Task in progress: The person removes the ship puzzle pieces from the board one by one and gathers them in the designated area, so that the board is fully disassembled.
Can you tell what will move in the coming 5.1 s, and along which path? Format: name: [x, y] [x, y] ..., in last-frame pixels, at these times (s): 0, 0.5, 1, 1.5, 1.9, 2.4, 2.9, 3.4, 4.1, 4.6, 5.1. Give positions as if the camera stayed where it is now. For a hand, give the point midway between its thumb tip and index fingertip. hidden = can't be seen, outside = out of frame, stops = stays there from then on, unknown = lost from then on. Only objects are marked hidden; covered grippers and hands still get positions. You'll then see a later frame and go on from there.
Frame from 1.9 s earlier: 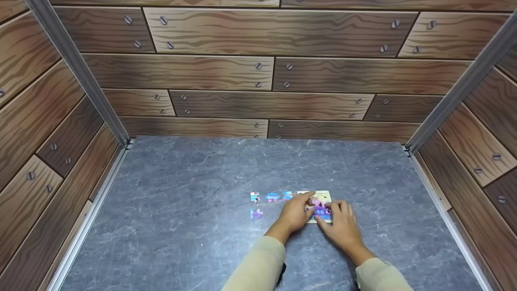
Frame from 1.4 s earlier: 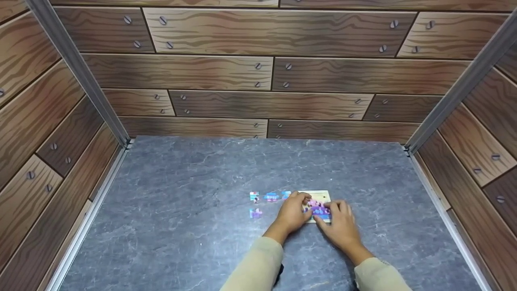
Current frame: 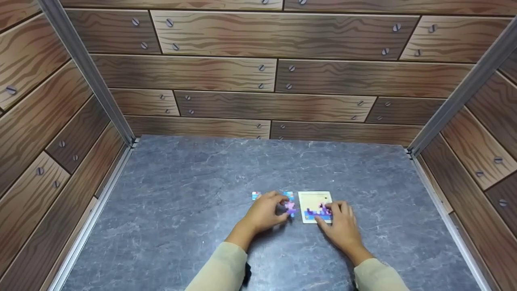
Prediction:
pink and purple cross-shaped puzzle piece: [290, 208] [275, 213] stops
left hand: [295, 209] [281, 213] [278, 215] [280, 215] [283, 210] [310, 208] [325, 205] stops

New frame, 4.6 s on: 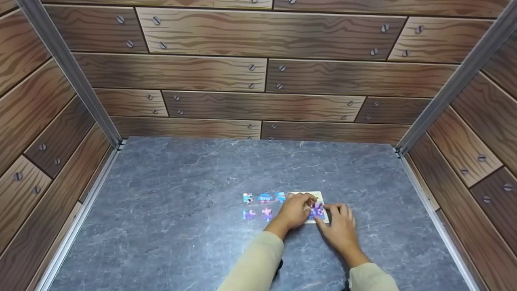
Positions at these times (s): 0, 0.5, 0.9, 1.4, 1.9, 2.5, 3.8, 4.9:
purple puzzle piece with dark spot: [317, 208] [317, 207] [316, 205] [316, 204] [315, 204] [314, 204] [283, 214] [283, 215]
left hand: [318, 207] [318, 206] [317, 206] [318, 206] [319, 206] [316, 205] [288, 215] [290, 216]

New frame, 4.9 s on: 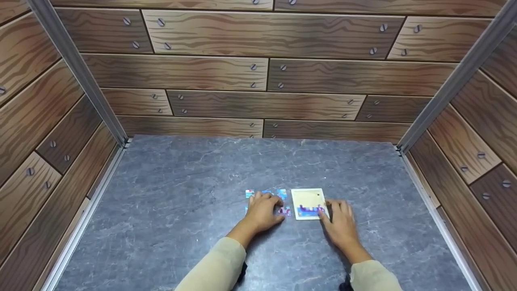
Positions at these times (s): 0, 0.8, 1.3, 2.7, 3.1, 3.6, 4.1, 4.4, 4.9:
light blue and purple corner puzzle piece: [302, 212] [302, 212] [302, 212] [303, 211] [303, 211] [300, 213] [286, 224] [267, 233] [252, 233]
left hand: [291, 213] [305, 210] [306, 211] [308, 212] [309, 213] [306, 213] [292, 224] [274, 232] [259, 234]
right hand: [327, 208] [316, 215] stops

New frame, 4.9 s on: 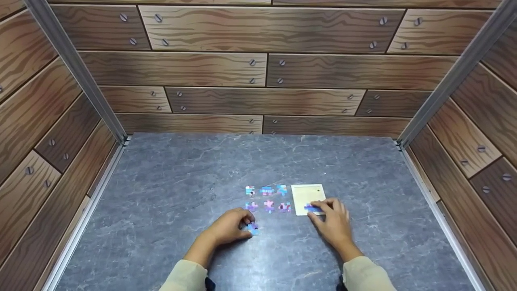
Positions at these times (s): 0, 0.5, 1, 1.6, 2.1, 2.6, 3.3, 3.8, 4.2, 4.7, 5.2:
blue ship hull puzzle piece: [311, 209] [311, 209] [311, 209] [311, 209] [311, 209] [311, 209] [312, 209] [312, 209] [312, 208] [310, 208] [296, 209]
left hand: [260, 230] [259, 230] [260, 229] [289, 207] [311, 206] [314, 210] [315, 211] [315, 209] [316, 210] [313, 209] [301, 212]

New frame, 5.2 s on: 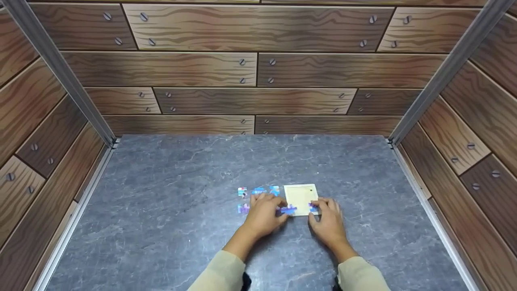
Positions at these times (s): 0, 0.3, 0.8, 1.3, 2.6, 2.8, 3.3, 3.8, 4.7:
blue ship hull puzzle piece: [288, 210] [275, 218] [264, 229] [263, 230] hidden hidden hidden hidden hidden
left hand: [293, 212] [281, 220] [270, 230] [269, 230] [312, 204] [312, 205] [313, 206] [313, 207] [308, 207]

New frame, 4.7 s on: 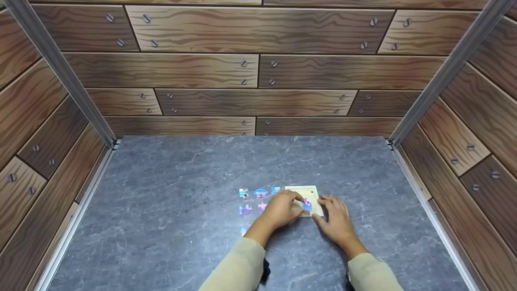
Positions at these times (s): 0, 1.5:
blue and pink corner puzzle piece: [307, 205] [280, 228]
left hand: [309, 208] [284, 231]

